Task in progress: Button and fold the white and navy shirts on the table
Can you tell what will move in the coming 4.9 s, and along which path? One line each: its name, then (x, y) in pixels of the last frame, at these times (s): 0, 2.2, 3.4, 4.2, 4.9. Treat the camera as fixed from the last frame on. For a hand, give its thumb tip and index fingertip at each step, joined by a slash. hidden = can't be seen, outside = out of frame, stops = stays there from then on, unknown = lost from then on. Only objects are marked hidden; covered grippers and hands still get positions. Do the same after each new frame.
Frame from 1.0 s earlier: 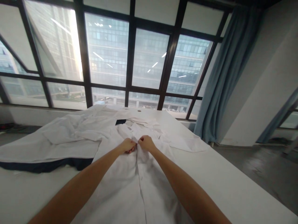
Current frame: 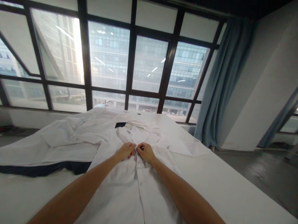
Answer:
white button-up shirt: (137, 172) (136, 163) (139, 183) (139, 185) (140, 186)
left hand: (136, 145)/(134, 151) (126, 133)/(132, 130) (126, 140)/(126, 140) (127, 141)/(128, 132) (125, 152)/(132, 138)
right hand: (137, 147)/(137, 149) (141, 133)/(135, 128) (148, 145)/(146, 145) (152, 144)/(150, 141) (156, 146)/(153, 138)

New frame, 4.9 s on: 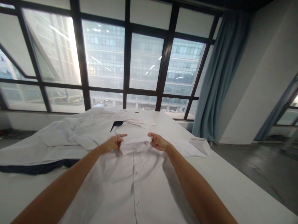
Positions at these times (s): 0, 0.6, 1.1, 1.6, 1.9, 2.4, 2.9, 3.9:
white button-up shirt: (135, 180) (136, 179) (136, 178) (136, 178) (135, 177) (135, 177) (135, 177) (135, 153)
left hand: (121, 149)/(128, 136) (127, 146)/(126, 141) (123, 136)/(122, 131) (126, 140)/(127, 132) (127, 137)/(128, 136) (127, 141)/(131, 140) (126, 141)/(129, 139) (127, 126)/(132, 124)
right hand: (150, 143)/(148, 136) (150, 140)/(150, 129) (149, 141)/(147, 133) (151, 138)/(148, 131) (132, 144)/(133, 142) (135, 144)/(136, 143) (134, 144)/(138, 144) (142, 127)/(139, 125)

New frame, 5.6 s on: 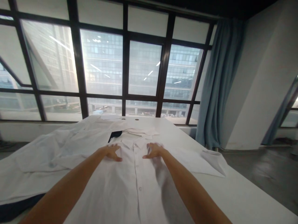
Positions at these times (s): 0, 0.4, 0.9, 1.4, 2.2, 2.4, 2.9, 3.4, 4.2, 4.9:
white button-up shirt: (137, 177) (138, 174) (135, 198) (136, 198) (136, 211) (136, 212) (137, 207) (137, 214) (137, 217) (133, 210)
left hand: (122, 161)/(120, 147) (119, 150)/(120, 145) (72, 156)/(69, 155) (64, 151)/(60, 156) (108, 186)/(111, 171) (100, 179)/(100, 164) (97, 176)/(100, 162) (105, 178)/(109, 174) (98, 177)/(100, 178) (91, 162)/(93, 162)
right hand: (144, 158)/(147, 145) (147, 147)/(150, 141) (148, 172)/(152, 168) (154, 175)/(156, 173) (147, 174)/(146, 166) (158, 164)/(156, 164) (164, 176)/(158, 161) (162, 168)/(163, 168) (164, 197)/(168, 195) (136, 170)/(145, 172)

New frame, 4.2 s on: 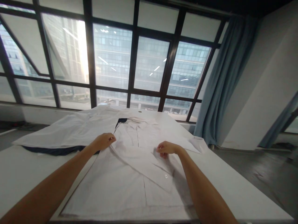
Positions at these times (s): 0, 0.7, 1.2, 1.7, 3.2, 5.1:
white button-up shirt: (137, 162) (135, 161) (131, 154) (129, 152) (135, 159) (137, 159)
left hand: (114, 139)/(114, 141) (108, 132)/(109, 133) (109, 141)/(111, 132) (108, 136)/(108, 137) (113, 135)/(112, 134) (118, 129)/(113, 130)
right hand: (155, 152)/(158, 154) (139, 140)/(145, 142) (120, 123)/(121, 122) unknown

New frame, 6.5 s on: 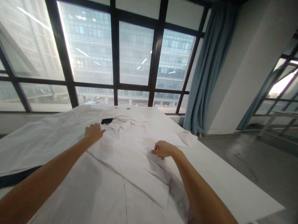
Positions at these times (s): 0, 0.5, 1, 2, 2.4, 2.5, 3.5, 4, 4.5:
left hand: (105, 130)/(99, 125) (106, 144)/(103, 137) (100, 136)/(102, 137) outside/(55, 209) (90, 171)/(95, 164) (91, 170)/(95, 159) (101, 152)/(104, 144) (110, 134)/(109, 130) (113, 132)/(111, 127)
right hand: (151, 153)/(156, 155) (187, 138)/(196, 138) (164, 111)/(165, 111) (135, 153)/(137, 149) unknown

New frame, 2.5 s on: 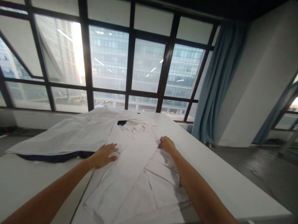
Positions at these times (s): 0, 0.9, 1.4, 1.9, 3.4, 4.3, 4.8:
white button-up shirt: (136, 164) (138, 165) (138, 165) (138, 165) (140, 161) (150, 162) (151, 164)
left hand: (117, 158)/(118, 151) (122, 146)/(123, 141) (127, 133)/(125, 130) (129, 132)/(127, 128) (111, 161)/(102, 162) (140, 166)/(139, 167) (149, 156)/(146, 161)
right hand: (163, 143)/(160, 142) (157, 142)/(159, 138) (153, 134)/(155, 132) (152, 132)/(155, 129) (173, 153)/(177, 154) (175, 155)/(177, 156) (175, 155)/(177, 156)

